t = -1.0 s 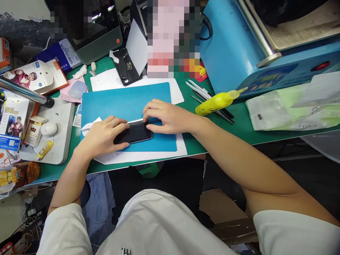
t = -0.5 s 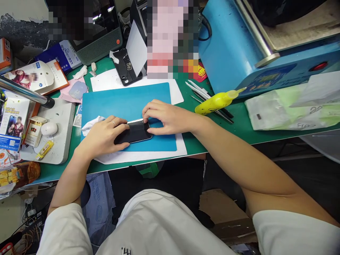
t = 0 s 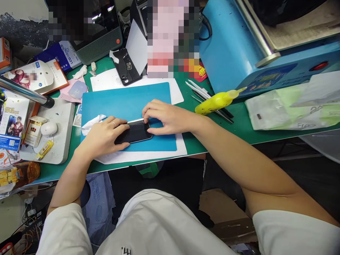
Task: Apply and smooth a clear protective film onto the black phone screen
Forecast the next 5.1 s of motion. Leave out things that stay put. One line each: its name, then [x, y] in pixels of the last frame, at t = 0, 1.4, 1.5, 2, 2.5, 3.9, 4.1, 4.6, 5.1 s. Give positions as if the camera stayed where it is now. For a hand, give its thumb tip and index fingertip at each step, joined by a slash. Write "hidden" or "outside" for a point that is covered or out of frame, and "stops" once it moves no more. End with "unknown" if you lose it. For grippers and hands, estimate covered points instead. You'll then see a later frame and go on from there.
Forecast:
white wiping cloth: [92, 124] [92, 124] [92, 124] [92, 124] [92, 124] [94, 128] [95, 128] [119, 142] [123, 141]
left hand: [127, 141]/[128, 129] [126, 143]/[126, 127] [121, 143]/[118, 124] [115, 147]/[111, 129] [118, 147]/[115, 131] [96, 127]/[96, 118] [94, 125]/[96, 125] [128, 152]/[129, 141] [135, 153]/[128, 139]
right hand: [147, 131]/[148, 126] [146, 134]/[148, 125] [146, 136]/[146, 125] [148, 143]/[143, 124] stops

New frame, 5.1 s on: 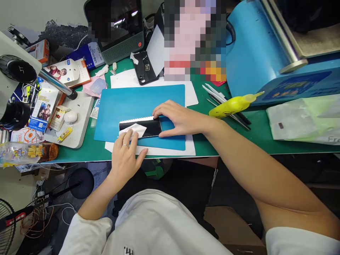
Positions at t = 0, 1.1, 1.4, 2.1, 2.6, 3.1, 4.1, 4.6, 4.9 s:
white wiping cloth: [134, 130] [133, 134] [148, 132] [141, 135] [144, 129] [138, 129] [155, 128] [157, 130] [151, 128]
left hand: [144, 147]/[139, 132] [144, 155]/[138, 134] [162, 155]/[156, 133] [149, 153]/[146, 134] [144, 144]/[149, 128] [139, 145]/[142, 131] [152, 145]/[161, 131] [149, 145]/[157, 132] [152, 145]/[153, 127]
right hand: [157, 138]/[153, 122] [157, 137]/[151, 121] [157, 137]/[150, 120] [157, 137]/[149, 119] [156, 136]/[149, 118] [156, 136]/[148, 118] [158, 138]/[145, 116] stops

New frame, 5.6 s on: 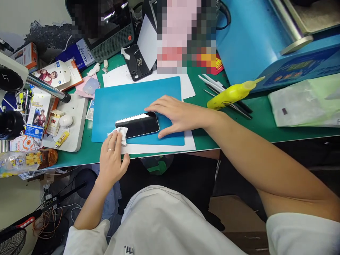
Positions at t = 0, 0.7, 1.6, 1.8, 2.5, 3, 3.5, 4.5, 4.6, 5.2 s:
white wiping cloth: [120, 134] [133, 126] [127, 131] [125, 125] [120, 119] [126, 130] [125, 121] [125, 124] [128, 123] [133, 124]
left hand: [125, 151]/[123, 132] [143, 147]/[138, 126] [137, 149]/[133, 130] [135, 142]/[131, 124] [127, 134]/[123, 118] [135, 150]/[132, 130] [140, 142]/[130, 122] [141, 145]/[131, 125] [144, 143]/[134, 124] [145, 146]/[141, 128]

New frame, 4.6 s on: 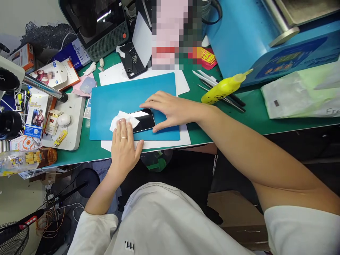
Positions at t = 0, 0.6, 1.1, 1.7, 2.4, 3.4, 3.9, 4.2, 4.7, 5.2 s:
white wiping cloth: [124, 120] [129, 121] [138, 113] [118, 125] [115, 120] [133, 113] [131, 120] [142, 114] [138, 118] [138, 122]
left hand: [141, 140]/[131, 121] [142, 143]/[138, 125] [157, 133]/[144, 115] [131, 146]/[122, 126] [128, 138]/[121, 119] [149, 124]/[141, 112] [140, 138]/[140, 124] [157, 129]/[155, 114] [147, 129]/[140, 116] [143, 133]/[136, 120]
right hand: [150, 133]/[137, 110] [152, 131]/[137, 109] [152, 132]/[138, 109] [152, 131]/[138, 109] [151, 131]/[137, 109] [150, 130]/[137, 107] [149, 129]/[139, 109] [149, 127]/[144, 112] stops

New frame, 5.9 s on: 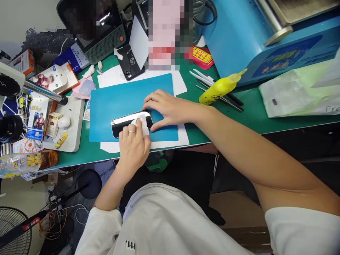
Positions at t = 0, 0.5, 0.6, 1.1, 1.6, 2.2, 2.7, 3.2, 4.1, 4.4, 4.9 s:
white wiping cloth: [141, 124] [141, 125] [143, 119] [144, 119] [144, 118] [143, 124] [125, 137] [131, 135] [141, 120] [133, 122] [136, 120]
left hand: [143, 134]/[139, 120] [141, 135]/[140, 120] [142, 131]/[141, 116] [143, 129]/[141, 117] [143, 129]/[140, 115] [145, 135]/[144, 119] [123, 149]/[124, 133] [133, 146]/[134, 131] [142, 133]/[147, 122] [134, 135]/[138, 124] [134, 135]/[135, 122]

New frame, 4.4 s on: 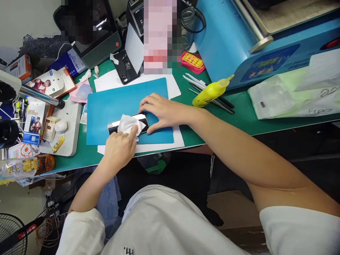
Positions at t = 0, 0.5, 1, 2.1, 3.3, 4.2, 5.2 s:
white wiping cloth: [131, 125] [133, 123] [104, 132] [108, 137] [121, 121] [104, 146] hidden
black phone: [128, 127] [128, 127] [128, 127] [128, 127] [128, 127] [126, 132] [131, 119]
left hand: [132, 138]/[135, 127] [132, 138]/[132, 125] [107, 146]/[111, 141] [114, 150]/[116, 135] [139, 134]/[136, 118] [104, 127]/[106, 132] [124, 137]/[119, 115]
right hand: [144, 134]/[138, 117] [144, 134]/[138, 117] [145, 136]/[139, 117] [147, 137]/[139, 117] [146, 137]/[136, 115] [121, 145]/[115, 128] [123, 132]/[112, 115]

